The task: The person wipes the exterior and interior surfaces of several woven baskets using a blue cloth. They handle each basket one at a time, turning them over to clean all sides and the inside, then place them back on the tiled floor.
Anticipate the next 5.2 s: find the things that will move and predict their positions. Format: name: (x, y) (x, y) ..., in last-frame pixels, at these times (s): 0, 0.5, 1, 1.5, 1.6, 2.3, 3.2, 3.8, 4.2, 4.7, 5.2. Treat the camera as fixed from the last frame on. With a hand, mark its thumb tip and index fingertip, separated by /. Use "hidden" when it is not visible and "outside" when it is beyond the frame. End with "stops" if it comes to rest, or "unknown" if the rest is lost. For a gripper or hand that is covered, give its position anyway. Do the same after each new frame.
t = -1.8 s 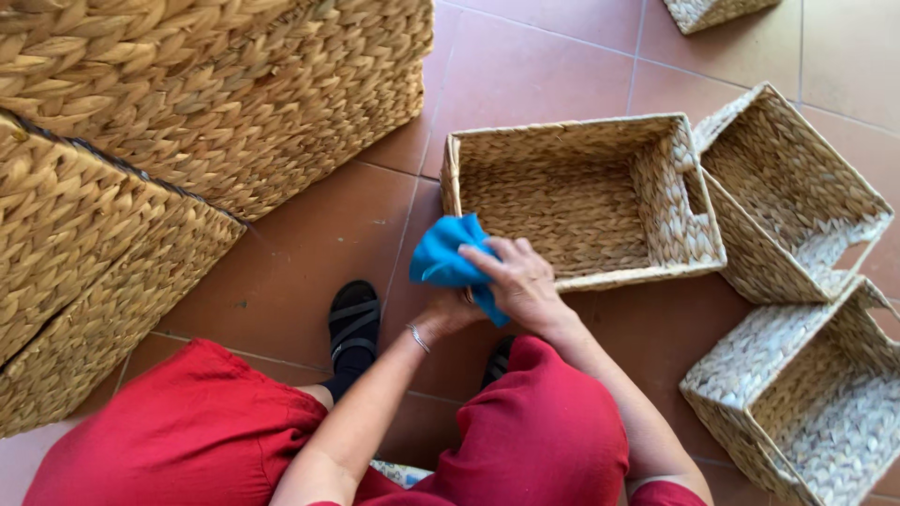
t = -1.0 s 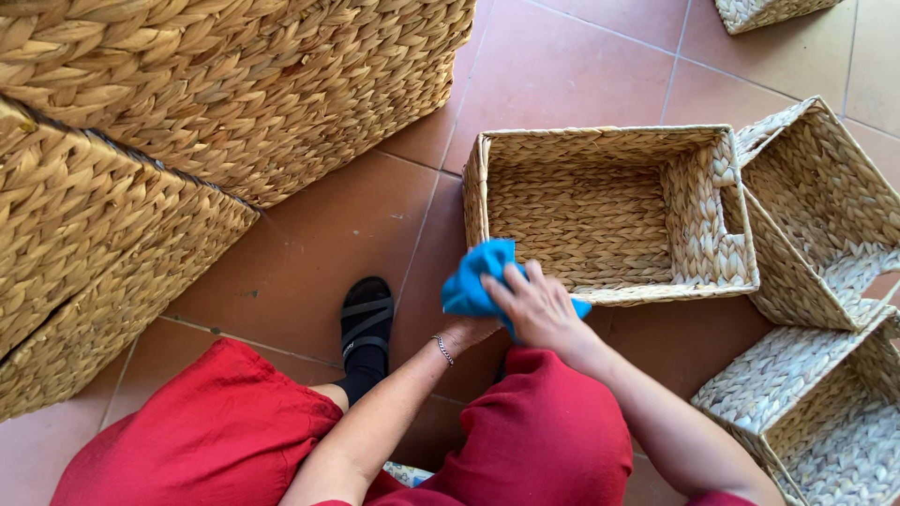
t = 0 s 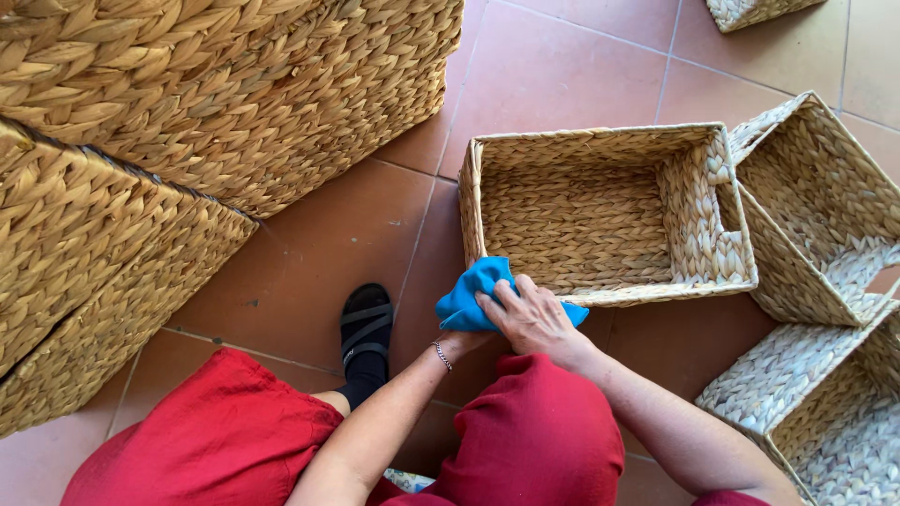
large rectangular woven basket: (602, 219) (617, 230) (622, 233) (613, 248) (612, 248) (602, 249) (586, 242) stops
blue cloth: (475, 297) (466, 182) (516, 239) (572, 153) (599, 153) (528, 167) (718, 259) (711, 181) (719, 253) (739, 261) (742, 237)
left hand: (527, 328)/(493, 258) (532, 328)/(483, 254) (507, 327)/(493, 264) (509, 270)/(486, 229) (508, 270)/(487, 230) (500, 265)/(483, 229) (498, 264)/(483, 231) (495, 259)/(482, 231) stops
right hand: (503, 323)/(478, 293) (485, 198)/(470, 172) (553, 251)/(529, 222) (605, 177)/(582, 150) (638, 177)/(614, 149) (554, 186)/(542, 162) (747, 288)/(728, 262) (726, 211)/(721, 181) (750, 283)/(729, 245) (731, 282)/(757, 253) (734, 257)/(765, 217)

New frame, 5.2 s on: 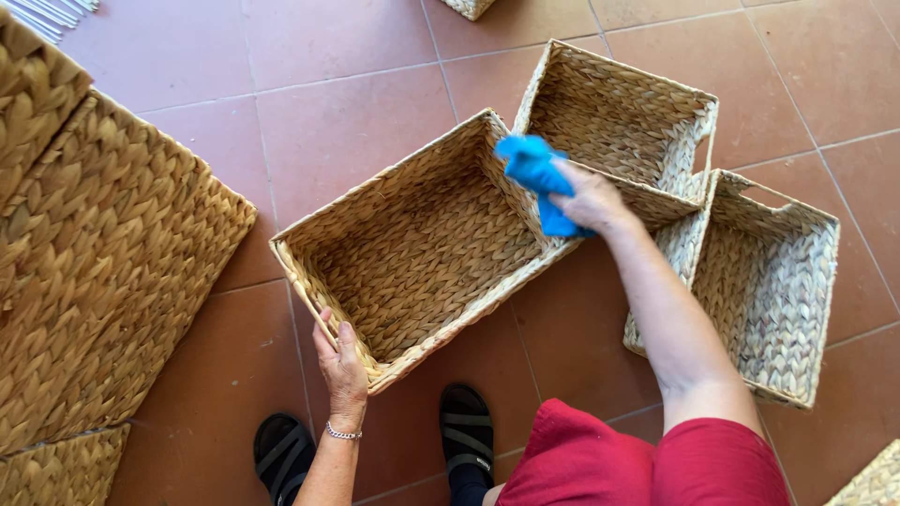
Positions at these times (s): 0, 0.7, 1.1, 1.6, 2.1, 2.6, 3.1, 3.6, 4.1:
large rectangular woven basket: (422, 253) (410, 241) (394, 210) (419, 236) (424, 229) (426, 235) (422, 238) (426, 221) (379, 229)
blue cloth: (541, 179) (552, 192) (529, 223) (389, 325) (468, 258) (355, 362) (449, 270) (382, 298) (453, 255)
left hand: (344, 325)/(328, 310) (314, 293)/(304, 273) (300, 279)/(315, 240) (373, 300)/(379, 264) (316, 319)/(348, 285) (350, 303)/(348, 282) (350, 309)/(347, 279) (308, 280)/(327, 251) (311, 237)/(346, 201)
right hand: (546, 198)/(548, 153) (554, 213)/(562, 179) (531, 242)/(549, 196) (379, 329)/(368, 300) (488, 268)/(477, 250) (342, 348)/(322, 307) (463, 282)/(461, 258) (409, 315)/(394, 288) (488, 272)/(464, 248)

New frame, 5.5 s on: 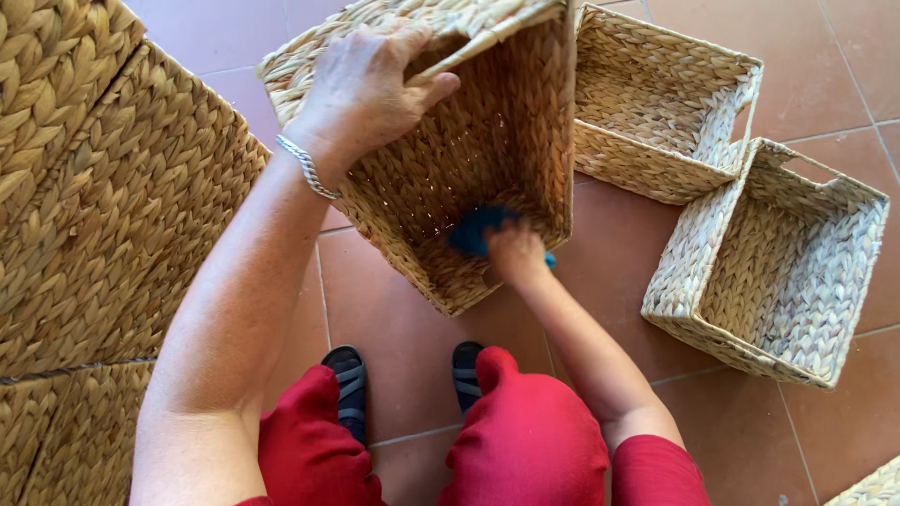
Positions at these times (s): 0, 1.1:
blue cloth: (480, 231) (453, 236)
left hand: (444, 89)/(422, 43) (401, 86)/(392, 35)
right hand: (498, 266)/(495, 241) (468, 264)/(469, 243)

